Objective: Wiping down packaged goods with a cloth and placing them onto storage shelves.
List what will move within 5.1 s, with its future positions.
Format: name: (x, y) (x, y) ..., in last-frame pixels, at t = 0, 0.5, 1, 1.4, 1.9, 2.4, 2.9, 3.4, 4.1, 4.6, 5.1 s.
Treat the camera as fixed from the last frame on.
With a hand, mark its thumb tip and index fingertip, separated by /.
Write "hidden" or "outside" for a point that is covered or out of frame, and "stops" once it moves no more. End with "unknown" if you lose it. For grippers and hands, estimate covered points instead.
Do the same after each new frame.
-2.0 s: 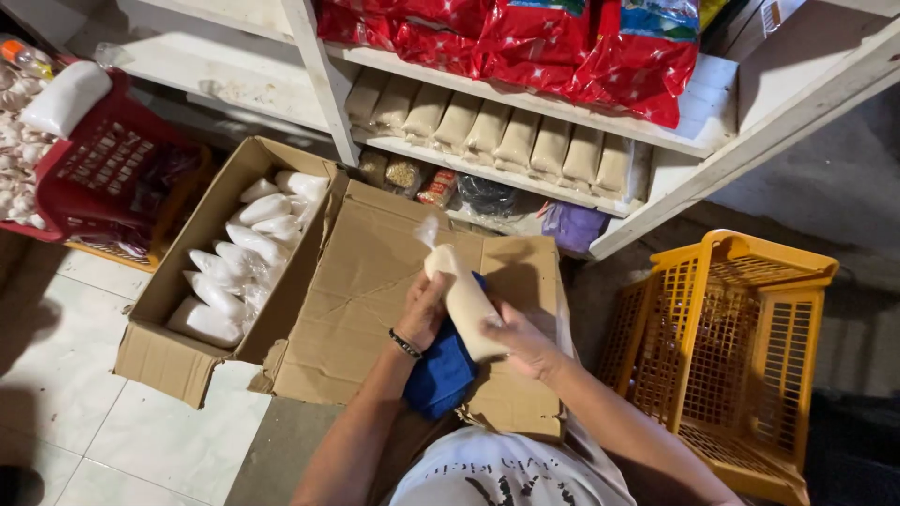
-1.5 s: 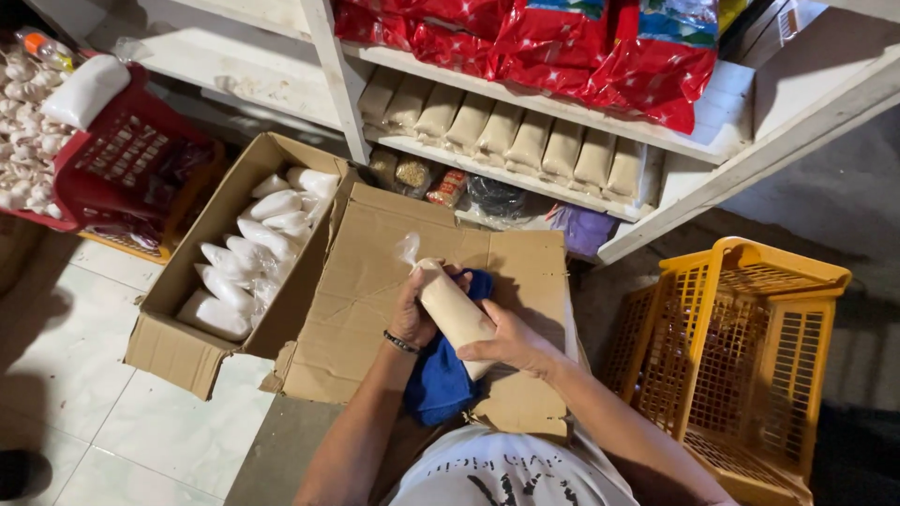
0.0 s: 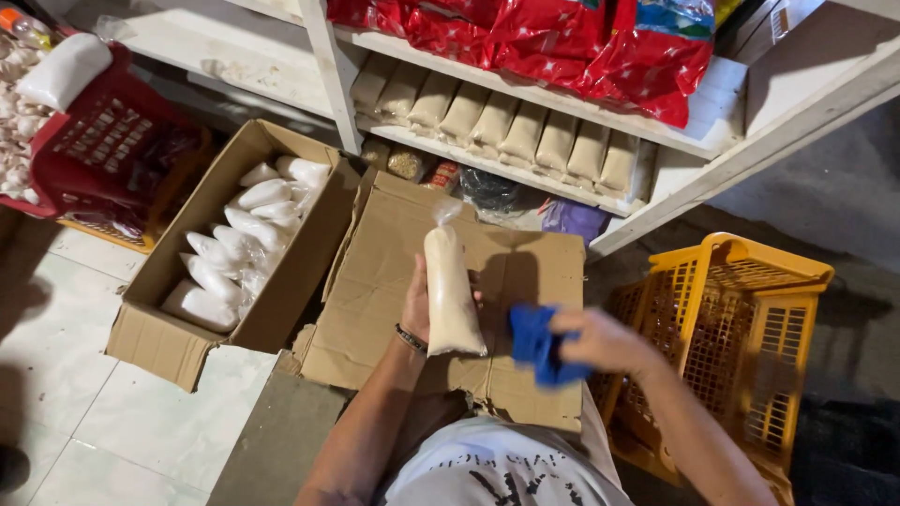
clear bag of beige sugar: (450, 292) (466, 297) (470, 302) (474, 303) (470, 320) (467, 307) (463, 307) (475, 302) (449, 295) stops
blue cloth: (544, 344) (460, 296) (461, 252) (469, 321) (487, 274) (503, 264) (477, 300) (528, 262) (483, 331) (489, 314) (467, 335)
left hand: (414, 257)/(465, 261) (460, 285)/(475, 267) (454, 274)/(490, 276) (455, 275)/(492, 277) (451, 268)/(497, 278) (446, 264)/(488, 271) (444, 265)/(491, 273) (459, 269)/(489, 270) (419, 259)/(479, 270) (421, 263)/(472, 265) (422, 259)/(478, 255)
right hand: (560, 351)/(536, 331) (457, 329)/(451, 292) (467, 251)/(470, 215) (462, 364)/(456, 316) (471, 304)/(477, 268) (495, 279)/(495, 255) (471, 341)/(466, 295) (522, 260)/(535, 239) (476, 354)/(472, 312) (493, 308)/(492, 291) (454, 354)/(465, 309)

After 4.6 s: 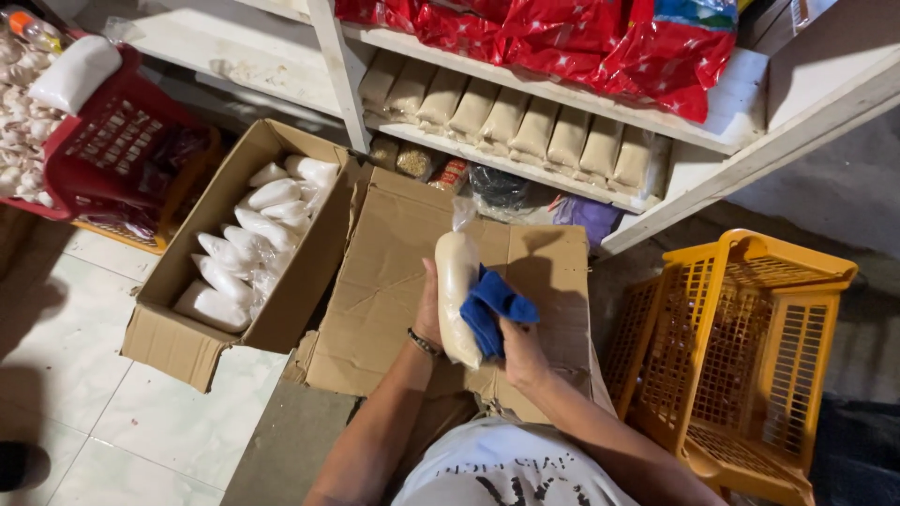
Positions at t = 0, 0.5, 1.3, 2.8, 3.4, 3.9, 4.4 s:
blue cloth: (494, 309) (472, 332) (521, 226) (538, 240) (555, 266) (525, 332) (525, 307)
left hand: (423, 259)/(475, 259) (425, 255)/(481, 250) (436, 260)/(485, 251) (428, 257)/(466, 243) (420, 254)/(464, 245) (417, 253)/(465, 244) (422, 253)/(471, 249)
right hand: (498, 303)/(496, 285) (459, 350)/(470, 305) (517, 230)/(522, 201) (560, 227)/(548, 227) (595, 238)/(586, 230) (522, 334)/(506, 318) (545, 283)/(556, 247)

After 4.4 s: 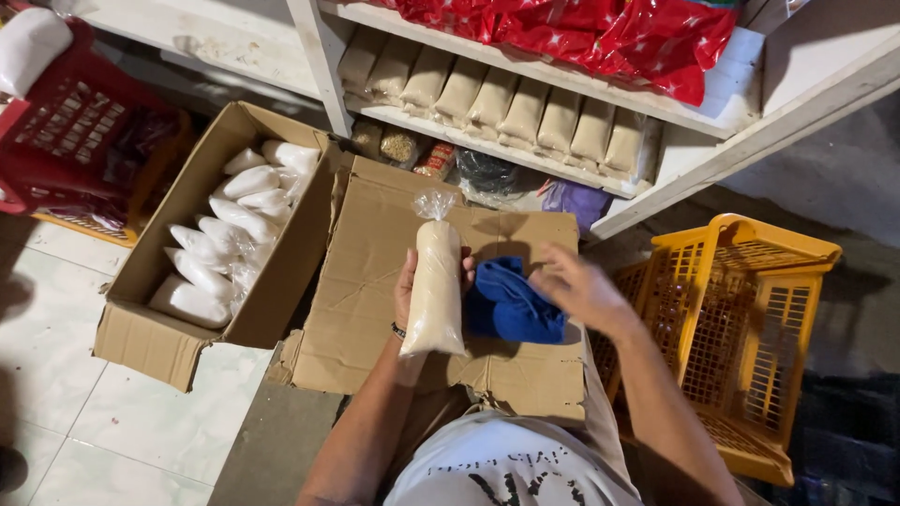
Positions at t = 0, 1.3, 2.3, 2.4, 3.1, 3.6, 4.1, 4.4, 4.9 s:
blue cloth: (513, 302) (516, 339) (501, 306) (508, 299) (430, 310) (470, 236) (474, 290) (491, 303) (484, 305)
left hand: (407, 249)/(458, 244) (402, 250)/(447, 238) (406, 247)/(453, 238) (409, 248)/(457, 239) (408, 249)/(461, 245) (423, 255)/(464, 258) (413, 249)/(457, 245) (428, 247)/(467, 252) (444, 259)/(465, 252)
right hand: (534, 278)/(545, 240) (508, 409)/(501, 395) (505, 343)/(503, 307) (511, 325)/(504, 290) (432, 346)/(417, 303) (460, 223)/(471, 201) (469, 279)/(473, 267) (494, 276)/(473, 277) (473, 313)/(484, 274)

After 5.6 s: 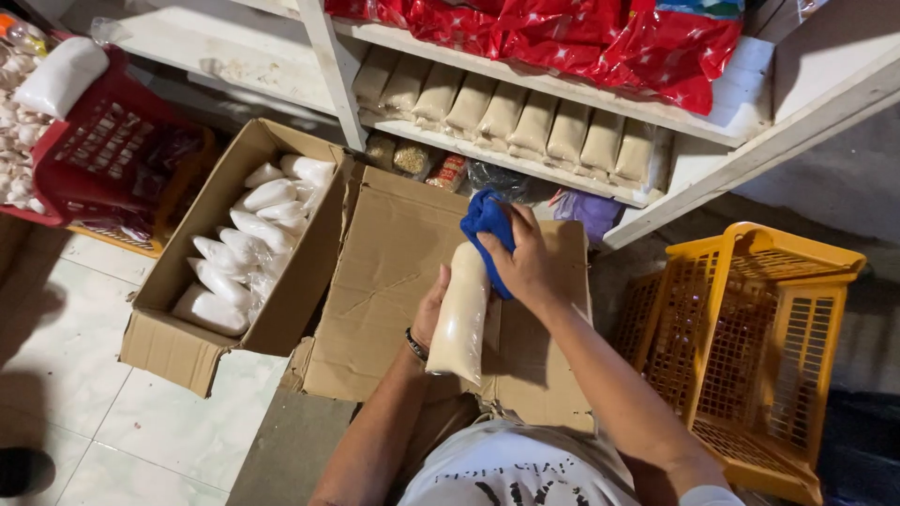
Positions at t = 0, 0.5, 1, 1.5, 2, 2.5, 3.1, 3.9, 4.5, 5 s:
clear bag of beige sugar: (461, 309) (456, 286) (455, 297) (438, 291) (471, 305) (467, 305) (464, 309) (470, 304) (482, 289) (483, 290)
blue cloth: (488, 236) (460, 328) (480, 263) (525, 370) (525, 381) stops
left hand: (443, 265)/(487, 278) (430, 257)/(476, 270) (425, 254)/(473, 251) (400, 256)/(450, 244) (446, 267)/(488, 272) (449, 261)/(463, 249) (443, 246)/(455, 241) (438, 241)/(455, 244) (494, 287)/(484, 253) (495, 291)/(488, 256)
right hand: (478, 238)/(492, 204) (473, 358)/(456, 307) (472, 270)/(487, 232) (519, 396)/(486, 351) (500, 279)/(512, 261) (459, 344)/(482, 296) (467, 339)/(470, 302) (474, 337)/(478, 300) (479, 325)/(490, 294) (486, 314)/(496, 295)

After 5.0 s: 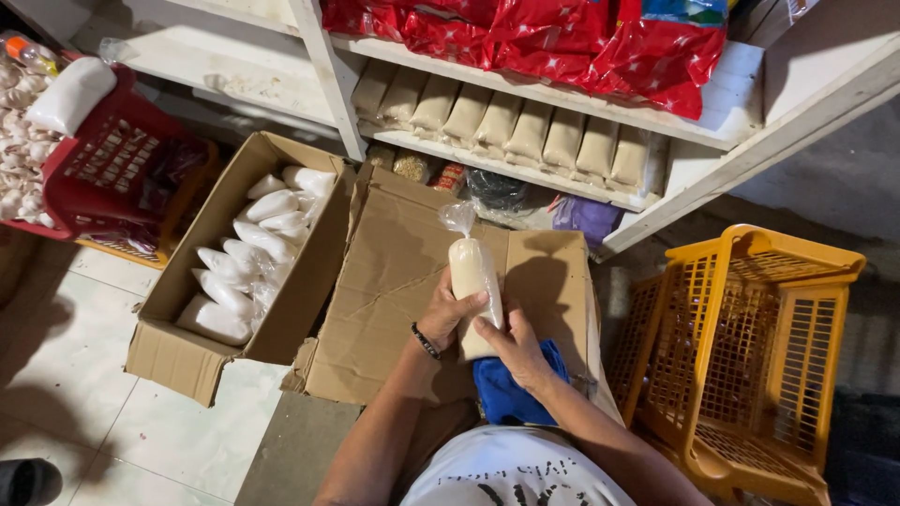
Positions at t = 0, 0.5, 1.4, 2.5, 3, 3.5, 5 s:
left hand: (486, 297)/(480, 262) (467, 280)/(463, 257) (442, 255)/(459, 251) (476, 286)/(456, 239) (483, 304)/(454, 233) (423, 257)/(459, 251) (415, 256)/(464, 247)
right hand: (479, 320)/(490, 301) (467, 338)/(479, 311) (470, 345)/(477, 310) (482, 328)/(483, 306) (488, 324)/(486, 309) (474, 338)/(472, 311) (505, 333)/(468, 305)

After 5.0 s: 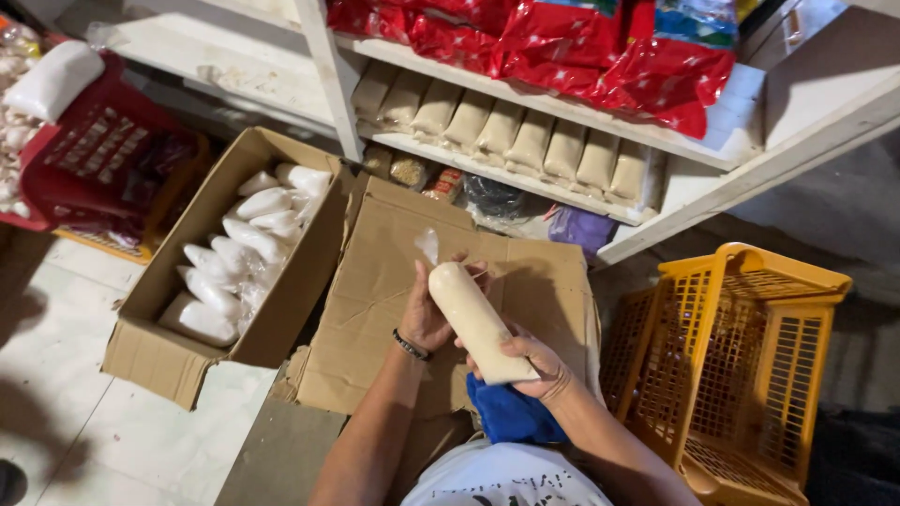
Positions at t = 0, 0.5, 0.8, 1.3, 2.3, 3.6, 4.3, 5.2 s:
clear bag of beige sugar: (477, 322) (477, 323) (482, 320) (484, 318) (509, 292) (453, 306) (460, 310) (460, 310)
left hand: (415, 261)/(465, 254) (424, 267)/(459, 261) (425, 261)/(472, 269) (439, 267)/(463, 253) (513, 323)/(481, 264) (408, 265)/(456, 264) stops
right hand: (504, 343)/(467, 312) (512, 321)/(464, 319) (517, 315)/(468, 320) (519, 324)/(471, 317) (525, 312)/(502, 283) (471, 359)/(479, 300) stops

